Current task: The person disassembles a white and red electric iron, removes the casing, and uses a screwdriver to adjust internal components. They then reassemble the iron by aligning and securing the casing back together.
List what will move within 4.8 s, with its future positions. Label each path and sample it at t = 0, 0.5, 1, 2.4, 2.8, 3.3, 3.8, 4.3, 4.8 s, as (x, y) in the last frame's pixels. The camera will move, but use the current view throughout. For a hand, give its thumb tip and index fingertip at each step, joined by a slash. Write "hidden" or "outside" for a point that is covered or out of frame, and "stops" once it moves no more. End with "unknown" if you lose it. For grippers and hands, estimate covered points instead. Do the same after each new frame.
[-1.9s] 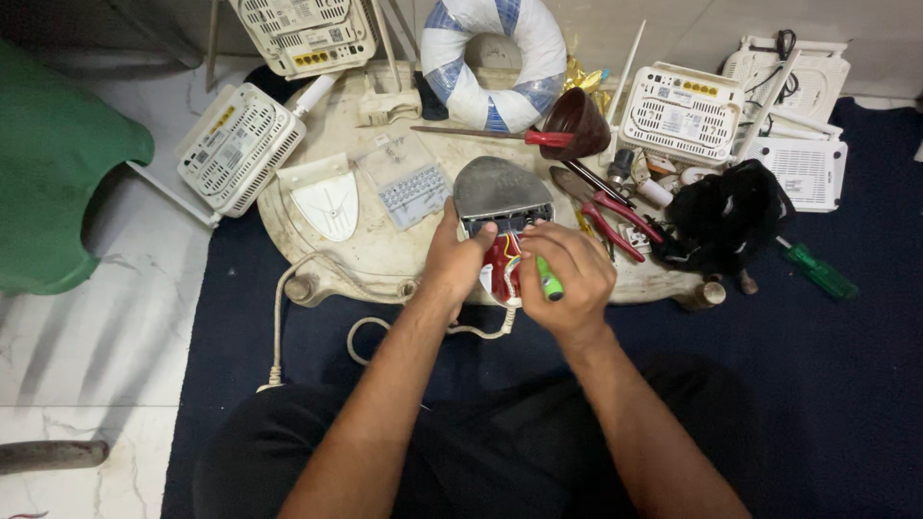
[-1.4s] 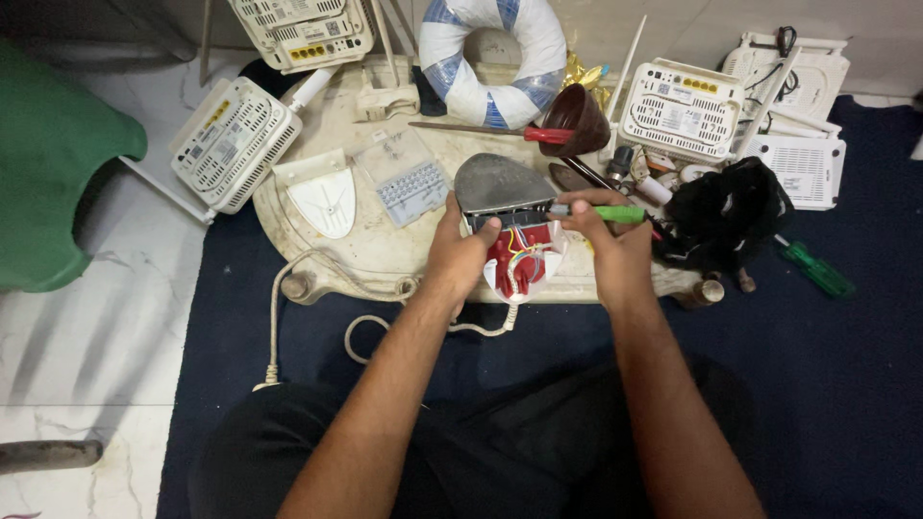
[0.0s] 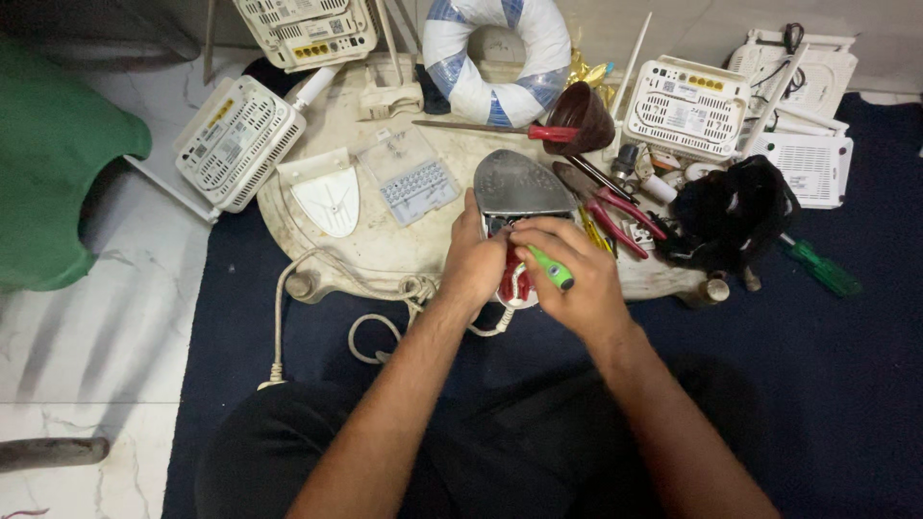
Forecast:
small light green screwdriver: (545, 264) (662, 195) hidden hidden hidden hidden hidden hidden hidden
long red-handled screwdriver: (512, 130) (512, 130) (512, 130) (526, 133) (544, 125) (652, 290) (686, 310) (677, 240) (690, 270)
left hand: (506, 230)/(470, 190) (499, 225)/(458, 191) (510, 218)/(462, 183) (505, 217)/(498, 184) (508, 215)/(477, 187) (505, 228)/(462, 185) (499, 224)/(453, 189) (502, 221)/(469, 186) (499, 219)/(461, 186)
right hand: (525, 251)/(518, 233) (654, 190)/(632, 188) (547, 244)/(561, 228) (547, 137)/(548, 136) (560, 145)/(563, 132) (637, 290)/(617, 263) (668, 304)/(654, 282) (691, 260)/(669, 245) (600, 238)/(606, 253)

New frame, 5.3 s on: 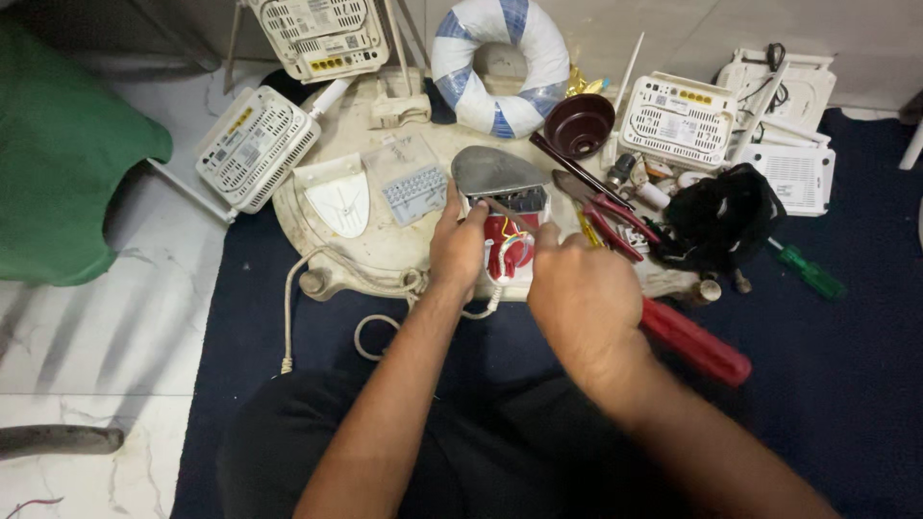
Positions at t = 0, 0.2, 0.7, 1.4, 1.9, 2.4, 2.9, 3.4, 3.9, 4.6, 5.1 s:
white and red electric iron: (503, 211) (500, 210) (503, 208) (487, 217) (485, 220) (520, 219) (522, 232) (520, 234) (523, 231) (531, 229) (524, 242)
long red-handled screwdriver: (613, 296) (600, 305) (643, 263) (562, 251) (533, 262) (556, 239) (552, 244) (549, 243) (555, 240) (572, 223) (596, 237)
left hand: (482, 207)/(453, 182) (478, 206)/(448, 178) (476, 214)/(450, 182) (458, 218)/(442, 192) (499, 226)/(456, 202) (500, 274)/(502, 212) (522, 275)/(507, 200) (519, 276)/(510, 214) (518, 280)/(480, 189) (503, 256)/(493, 239) (495, 261)/(479, 241)
right hand: (555, 262)/(558, 248) (549, 268)/(555, 238) (586, 258)/(576, 252) (536, 210)/(542, 186) (509, 246)/(513, 214) (528, 241)/(537, 210) (526, 241)/(539, 220) (523, 240)/(537, 220) (529, 237)/(542, 218) (544, 210)/(564, 201) (571, 214)/(578, 212)

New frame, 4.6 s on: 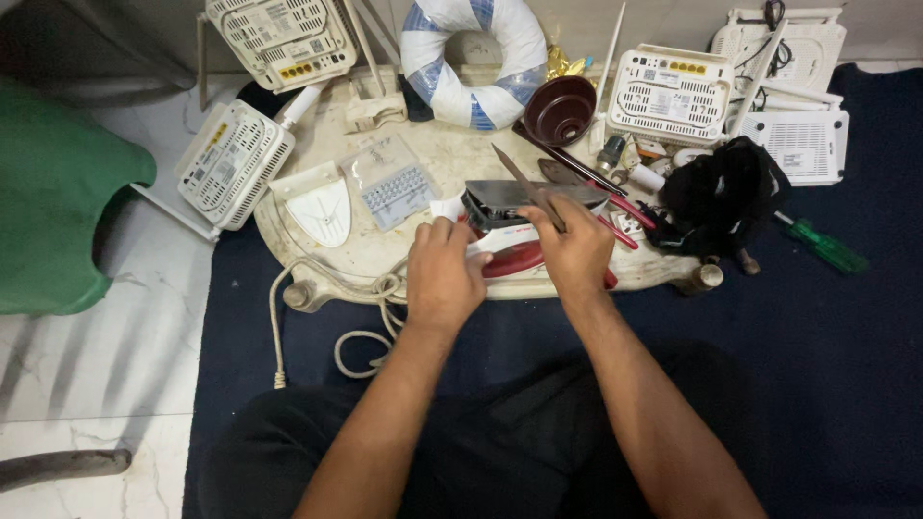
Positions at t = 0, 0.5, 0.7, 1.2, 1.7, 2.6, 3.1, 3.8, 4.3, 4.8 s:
white and red electric iron: (512, 228) (509, 240) (507, 237) (509, 241) (522, 244) (498, 243) (467, 242) (481, 210) stops
long red-handled screwdriver: (555, 219) (586, 230) (575, 222) (568, 217) (568, 247) (559, 233) (570, 242) (528, 247) (543, 244) (544, 243)
left hand: (484, 258)/(473, 242) (478, 263)/(461, 243) (482, 263)/(449, 234) (486, 270)/(456, 244) (501, 252)/(495, 246) (509, 259)/(466, 231) (446, 209)/(468, 231) (412, 193)/(456, 203) (420, 195)/(460, 205) (425, 194)/(461, 207)
right hand: (525, 207)/(546, 195) (558, 207)/(566, 203) (549, 217)/(559, 208) (543, 216)/(558, 207) (532, 225)/(557, 211) (527, 241)/(531, 212) (513, 235)/(536, 214) (498, 259)/(507, 249) (517, 252)/(513, 247) (520, 251)/(516, 247)

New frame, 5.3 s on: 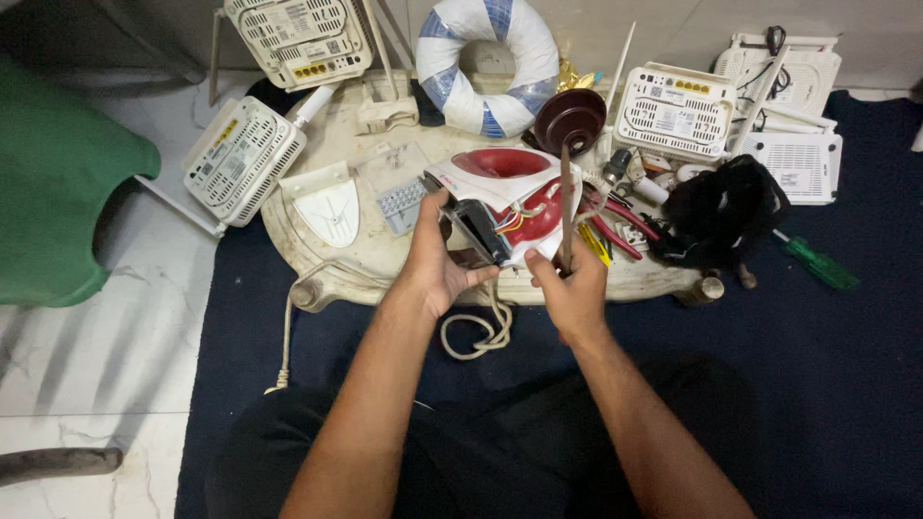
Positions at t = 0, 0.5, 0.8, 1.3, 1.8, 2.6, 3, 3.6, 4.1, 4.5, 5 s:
white and red electric iron: (505, 209) (517, 229) (521, 233) (518, 232) (515, 230) (501, 233) stops
long red-handled screwdriver: (565, 242) (615, 231) (602, 236) (594, 240) (565, 251) (557, 242) (559, 236) (578, 250) (579, 250) (582, 250) (569, 240)
left hand: (442, 191)/(478, 204) (452, 194)/(486, 225) (457, 195)/(486, 219) (455, 192)/(489, 216) (460, 195)/(480, 222) (465, 198)/(498, 226) (464, 197)/(491, 223) (478, 207)/(500, 224) (463, 205)/(491, 223) stops
right hand: (530, 254)/(535, 250) (568, 220)/(593, 226) (565, 219)/(576, 216) (559, 229)/(563, 216) (541, 237)/(552, 218) (529, 246)/(547, 248) (526, 250)/(532, 253) (541, 235)/(539, 238) (547, 244)/(539, 246) (544, 245)/(539, 247) (540, 236)/(549, 220)

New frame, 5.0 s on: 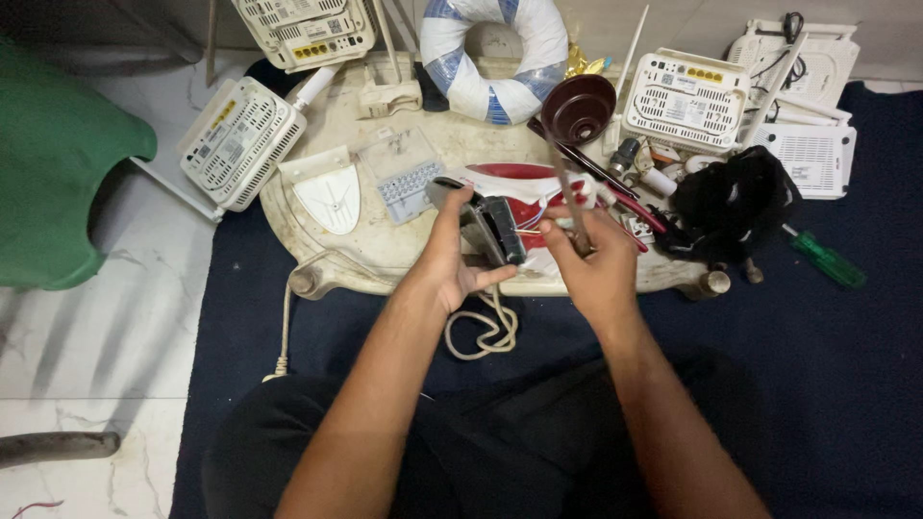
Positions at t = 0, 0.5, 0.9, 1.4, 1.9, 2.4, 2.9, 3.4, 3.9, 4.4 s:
white and red electric iron: (512, 216) (517, 191) (522, 198) (526, 197) (521, 190) (524, 186) (507, 181) (480, 173) (518, 178) (518, 192)
long red-handled screwdriver: (578, 228) (565, 265) (561, 258) (572, 246) (581, 232) (562, 226) (572, 209) (539, 229) (530, 258) (538, 243)
left hand: (468, 185)/(492, 206) (431, 182)/(499, 207) (449, 190)/(513, 210) (448, 188)/(469, 234) (525, 260)/(501, 173) (527, 250)/(485, 162) (516, 244)/(466, 149) (497, 227)/(430, 132) (497, 269)/(461, 196) (463, 224)/(439, 230)
right hand: (548, 224)/(558, 207) (533, 241)/(566, 192) (569, 227)/(576, 186) (562, 225)/(573, 185) (551, 219)/(573, 178) (530, 231)/(574, 164) (527, 219)/(578, 142) (505, 240)/(520, 178) (507, 252)/(513, 221) (514, 239)/(530, 237)

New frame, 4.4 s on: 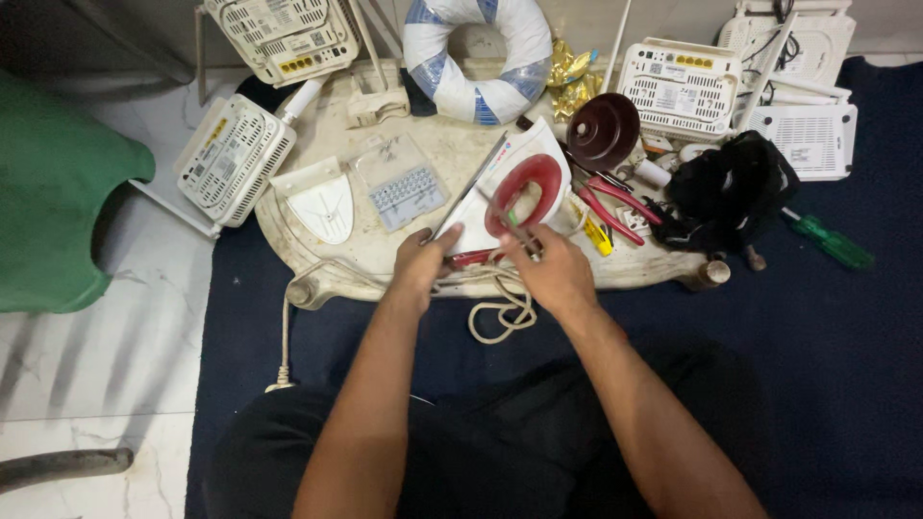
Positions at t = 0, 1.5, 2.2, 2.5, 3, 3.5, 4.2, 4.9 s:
white and red electric iron: (508, 195) (547, 175) (550, 169) (551, 171) (548, 172) (551, 170) (546, 168) (516, 195)
long red-handled screwdriver: (529, 245) (732, 254) (751, 234) (756, 145) (724, 218) (619, 286) (605, 286) (744, 132)
left hand: (455, 230)/(433, 236) (528, 219)/(513, 183) (531, 220)/(520, 184) (525, 219)/(514, 180) (511, 217)/(500, 179) (506, 214)/(494, 171) (557, 203)/(481, 161) (525, 221)/(458, 156)
right hand: (504, 243)/(521, 239) (611, 230)/(630, 244) (645, 210)/(654, 211) (643, 161)/(677, 170) (616, 190)/(632, 210) (581, 248)/(585, 241) (570, 259)/(567, 256) (586, 166)/(613, 182)

